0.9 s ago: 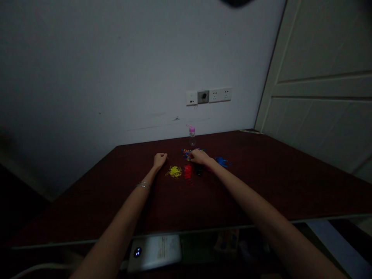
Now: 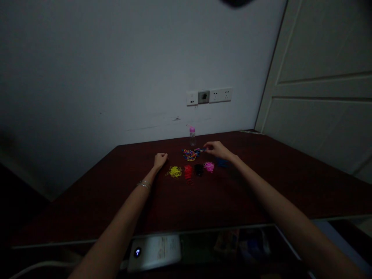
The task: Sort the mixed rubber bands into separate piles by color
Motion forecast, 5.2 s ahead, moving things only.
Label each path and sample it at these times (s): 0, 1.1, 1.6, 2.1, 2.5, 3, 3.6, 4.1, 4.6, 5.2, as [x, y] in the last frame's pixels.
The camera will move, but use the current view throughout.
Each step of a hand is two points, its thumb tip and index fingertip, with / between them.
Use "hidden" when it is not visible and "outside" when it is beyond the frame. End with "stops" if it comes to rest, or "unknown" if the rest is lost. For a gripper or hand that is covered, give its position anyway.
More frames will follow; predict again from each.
blue rubber band: [205, 150] [221, 158] hidden hidden hidden hidden hidden hidden hidden hidden
red rubber band: hidden hidden hidden hidden hidden hidden [180, 149] [181, 141] [183, 140] [188, 161]
left hand: [166, 155]/[168, 160] [167, 156]/[168, 160] [180, 156]/[179, 157] [186, 157]/[185, 158] [184, 157]/[184, 158] [181, 157]/[183, 158] [180, 147]/[180, 148] [180, 140]/[179, 140] [183, 141]/[182, 140] [189, 161]/[189, 161]
right hand: [206, 151]/[203, 149] [223, 160]/[222, 159] [224, 157]/[223, 158] [224, 158]/[223, 159] stops

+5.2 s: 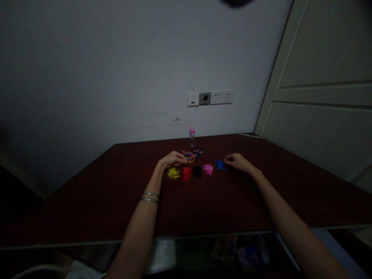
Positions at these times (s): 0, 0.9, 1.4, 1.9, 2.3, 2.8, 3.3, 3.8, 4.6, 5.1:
yellow rubber band: hidden hidden hidden hidden hidden hidden hidden [199, 150] [207, 142] [187, 157]
left hand: [187, 162]/[187, 163] [188, 174]/[190, 173] [185, 156]/[185, 157] [172, 151]/[171, 154] [172, 152]/[172, 155] [172, 153]/[172, 155] [173, 154]/[173, 155] [173, 154]/[173, 155] [175, 155]/[174, 156] [171, 151]/[171, 154]
right hand: [225, 162]/[224, 163] [225, 162]/[224, 163] [226, 162]/[224, 163] [225, 161]/[223, 161] [209, 157]/[206, 156] [197, 157]/[195, 155] [197, 154]/[196, 154] [199, 152]/[198, 152] [206, 145]/[206, 145] [188, 158]/[188, 158]

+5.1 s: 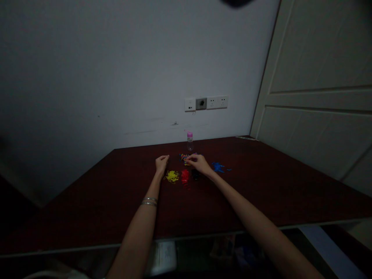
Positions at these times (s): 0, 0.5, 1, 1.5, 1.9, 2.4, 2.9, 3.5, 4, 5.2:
yellow rubber band: [185, 160] [175, 173] hidden hidden hidden hidden hidden hidden hidden hidden
blue rubber band: [179, 158] [179, 158] [179, 158] [179, 158] [179, 158] [179, 158] [179, 159] [179, 138] [200, 147] hidden
left hand: [170, 155]/[170, 157] [170, 156]/[170, 158] [170, 156]/[170, 158] [172, 159]/[172, 160] [177, 162]/[177, 162] [180, 162]/[179, 162] [178, 162]/[179, 162] [176, 142]/[178, 141] [195, 147]/[197, 149] [173, 148]/[176, 151]
right hand: [186, 161]/[186, 161] [175, 176]/[175, 175] [185, 163]/[185, 162] [223, 148]/[223, 149] [228, 150]/[227, 152] [228, 150]/[227, 152] stops

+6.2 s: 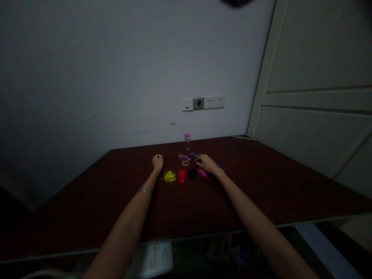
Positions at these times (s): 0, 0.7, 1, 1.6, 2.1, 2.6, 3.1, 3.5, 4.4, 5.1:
pink rubber band: hidden hidden hidden [196, 148] [202, 141] [200, 162] hidden hidden hidden hidden
yellow rubber band: hidden hidden hidden hidden hidden hidden hidden hidden [177, 148] [170, 171]
left hand: [160, 156]/[163, 156] [161, 156]/[164, 156] [160, 156]/[164, 156] [162, 157]/[165, 157] [162, 157]/[165, 157] [163, 157]/[165, 158] [172, 159]/[172, 159] [179, 161]/[178, 160] [176, 151]/[176, 151] [168, 170]/[169, 171]
right hand: [197, 163]/[195, 162] [195, 162]/[196, 162] [196, 161]/[196, 162] [198, 148]/[197, 149] [204, 144]/[202, 142] [202, 162]/[201, 161] [204, 165]/[202, 163] [204, 162]/[203, 162] [205, 162]/[204, 162] [203, 159]/[202, 159]

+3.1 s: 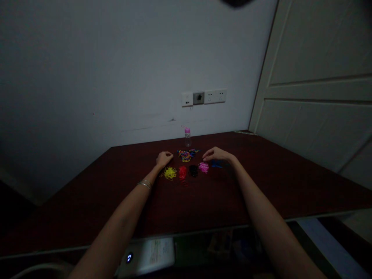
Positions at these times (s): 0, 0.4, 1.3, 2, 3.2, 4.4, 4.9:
yellow rubber band: hidden hidden [177, 144] [171, 167] hidden hidden hidden
yellow rubber band: hidden hidden hidden hidden hidden [199, 143] [187, 156]
left hand: [172, 155]/[172, 155] [179, 157]/[178, 156] [176, 147]/[176, 148] [168, 166]/[169, 167] [156, 155]/[157, 157] stops
right hand: [205, 161]/[202, 159] [205, 158]/[204, 158] [206, 158]/[204, 158] [204, 155]/[202, 155] [190, 160]/[190, 160] [203, 144]/[202, 145] [190, 155]/[188, 156]

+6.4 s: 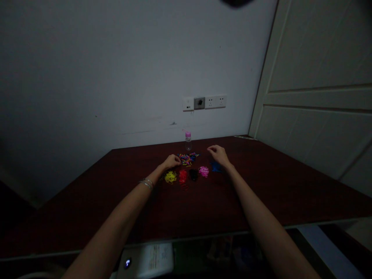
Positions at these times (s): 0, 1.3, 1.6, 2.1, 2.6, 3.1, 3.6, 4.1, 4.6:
pink rubber band: hidden [181, 156] [185, 148] [203, 163] hidden hidden hidden hidden hidden
left hand: [180, 164]/[181, 164] [182, 157]/[181, 159] [187, 151]/[187, 151] [201, 165]/[200, 167] [197, 161]/[198, 161] [168, 157]/[170, 156] [166, 158]/[167, 156] stops
right hand: [209, 150]/[207, 150] [210, 150]/[208, 150] [210, 150]/[208, 150] [210, 150]/[209, 150] [210, 150]/[208, 151] [207, 154]/[205, 154] [194, 161]/[191, 161] [191, 166]/[187, 166] [192, 164]/[187, 164]

